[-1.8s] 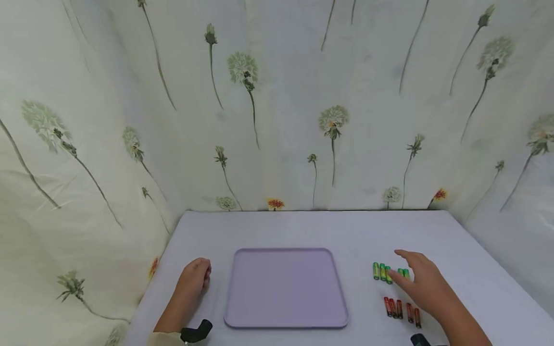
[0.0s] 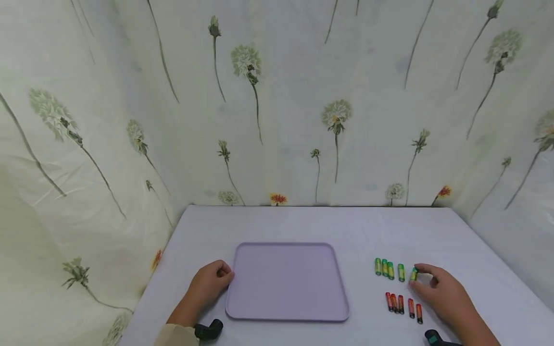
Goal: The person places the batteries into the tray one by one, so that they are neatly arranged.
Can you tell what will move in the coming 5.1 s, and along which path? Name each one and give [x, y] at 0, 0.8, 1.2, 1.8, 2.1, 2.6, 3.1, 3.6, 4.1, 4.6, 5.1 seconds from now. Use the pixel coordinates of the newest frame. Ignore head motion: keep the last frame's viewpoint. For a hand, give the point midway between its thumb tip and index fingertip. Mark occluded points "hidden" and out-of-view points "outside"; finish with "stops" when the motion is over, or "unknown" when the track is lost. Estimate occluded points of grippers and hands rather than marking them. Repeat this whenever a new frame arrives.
green and yellow battery: [414, 276] [327, 256] [290, 265] [253, 278] [245, 276] [236, 276] [235, 277] [240, 279] stops
right hand: [415, 269] [333, 254] [298, 262] [263, 277] [255, 276] [246, 274] [245, 276] [285, 252] [363, 247] [401, 268] [402, 271]

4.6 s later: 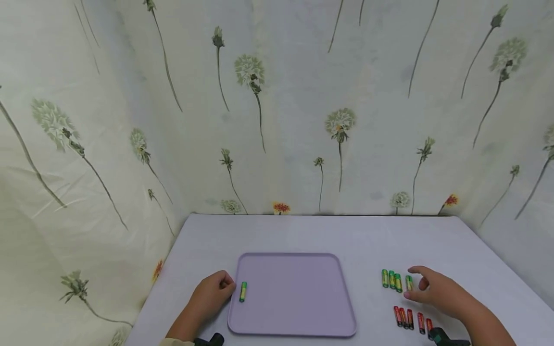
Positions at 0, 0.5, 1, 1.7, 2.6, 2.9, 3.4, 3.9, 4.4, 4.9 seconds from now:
green and yellow battery: [409, 284] [410, 284] [410, 286] [373, 268] [278, 281] [261, 291] [252, 291] [244, 290] stops
right hand: [408, 279] [409, 282] [410, 284] [376, 266] [287, 280] [272, 289] [261, 291] [255, 291] [251, 290] [251, 288]

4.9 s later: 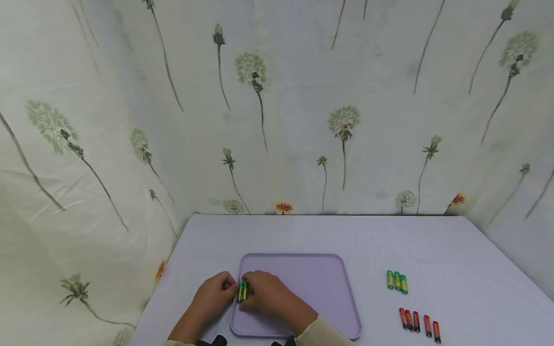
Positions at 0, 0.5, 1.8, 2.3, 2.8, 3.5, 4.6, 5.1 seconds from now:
green and yellow battery: [404, 284] [404, 284] [404, 284] [404, 284] [404, 284] [404, 287] [357, 268] [329, 264]
right hand: [254, 289] [265, 287] [379, 267] [405, 279] [406, 283] [405, 283] [362, 266] [335, 262]

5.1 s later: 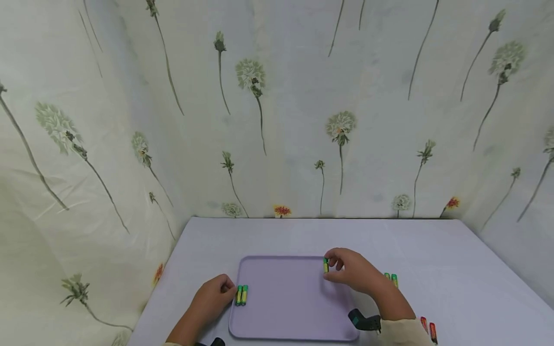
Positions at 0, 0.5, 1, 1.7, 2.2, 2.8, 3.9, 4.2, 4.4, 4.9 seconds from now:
green and yellow battery: [326, 265] [301, 274] [276, 284] [258, 289] [250, 291] stops
right hand: [333, 264] [309, 273] [285, 284] [267, 289] [260, 290] [258, 291] [286, 274] [312, 263] [331, 259] [369, 266]

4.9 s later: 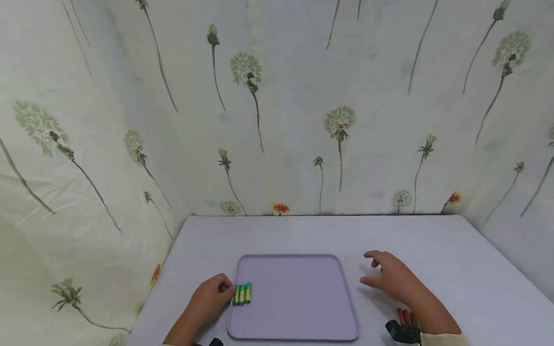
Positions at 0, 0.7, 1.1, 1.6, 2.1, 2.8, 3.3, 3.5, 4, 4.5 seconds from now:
green and yellow battery: [395, 280] [395, 280] [395, 283] [395, 282] [391, 276] [363, 270] [338, 271] [325, 271] [296, 276] [273, 287]
right hand: [369, 264] [398, 280] [398, 280] [397, 279] [395, 273] [369, 269] [345, 270] [333, 271] [306, 275] [285, 285]

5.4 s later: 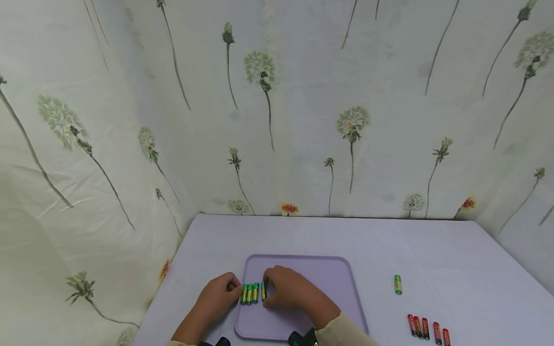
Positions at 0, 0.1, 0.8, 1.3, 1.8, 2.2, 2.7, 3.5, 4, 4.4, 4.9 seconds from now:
green and yellow battery: [398, 284] [398, 284] [398, 284] [398, 284] [398, 284] [398, 284] [398, 284] [398, 284] [398, 285] [398, 286] [385, 275]
right hand: [275, 289] [274, 289] [272, 290] [274, 286] [293, 281] [323, 268] [367, 265] [403, 282] [400, 282] [400, 282] [387, 273]

